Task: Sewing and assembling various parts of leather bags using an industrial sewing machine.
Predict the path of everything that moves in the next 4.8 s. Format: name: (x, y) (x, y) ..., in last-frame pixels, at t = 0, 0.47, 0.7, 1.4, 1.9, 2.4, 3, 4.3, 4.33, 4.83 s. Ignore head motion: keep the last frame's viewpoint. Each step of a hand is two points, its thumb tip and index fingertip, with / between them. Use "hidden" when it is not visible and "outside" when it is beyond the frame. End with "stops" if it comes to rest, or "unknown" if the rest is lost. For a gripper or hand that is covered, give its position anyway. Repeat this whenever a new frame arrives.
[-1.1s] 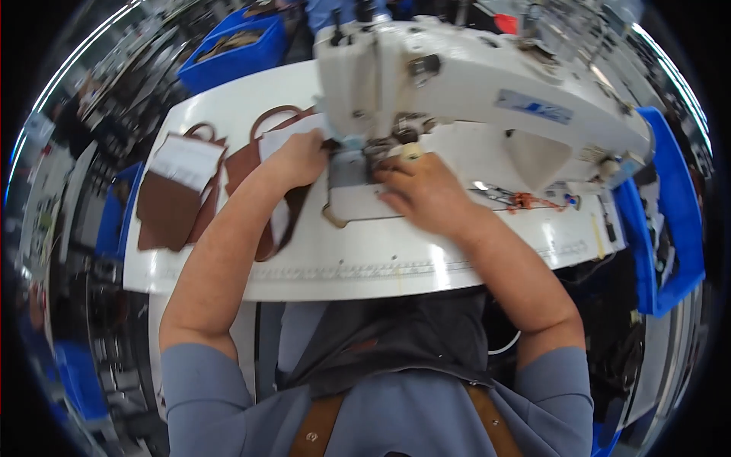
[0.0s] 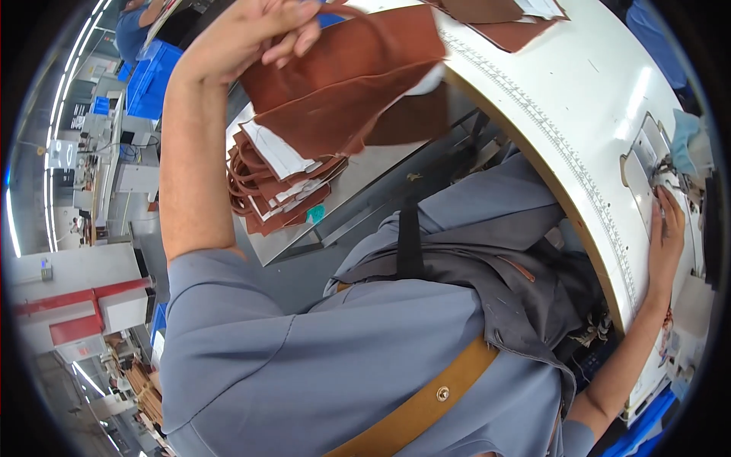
brown leather bag with white lining: (343, 82) (292, 115) (293, 129) hidden hidden hidden hidden hidden hidden hidden
brown leather bag with white lining: (493, 10) (493, 10) (493, 10) (481, 0) outside outside (451, 47) (551, 211) (550, 210) (565, 228)
left hand: (311, 1)/outside (236, 97)/(242, 96) (239, 123)/(233, 124) outside (548, 1)/outside unknown

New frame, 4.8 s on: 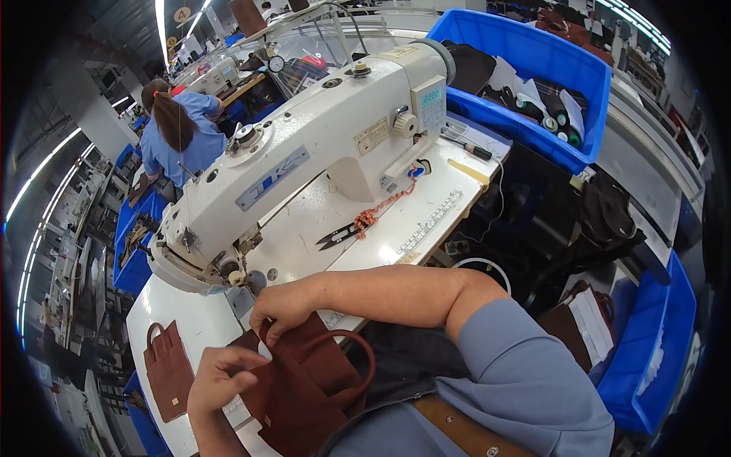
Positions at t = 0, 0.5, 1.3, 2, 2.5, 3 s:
brown leather bag with white lining: (302, 384) (295, 388) (295, 373) stops
left hand: (262, 378)/(257, 370) (259, 337)/(253, 329) (243, 325)/(237, 322) (261, 319)/(254, 313) (249, 324)/(244, 324) (251, 326)/(246, 325)
right hand: (273, 348)/(266, 339) (254, 345)/(268, 339) (252, 322)/(250, 309) (267, 314)/(262, 308) (257, 318)/(262, 311) (259, 320)/(264, 315)

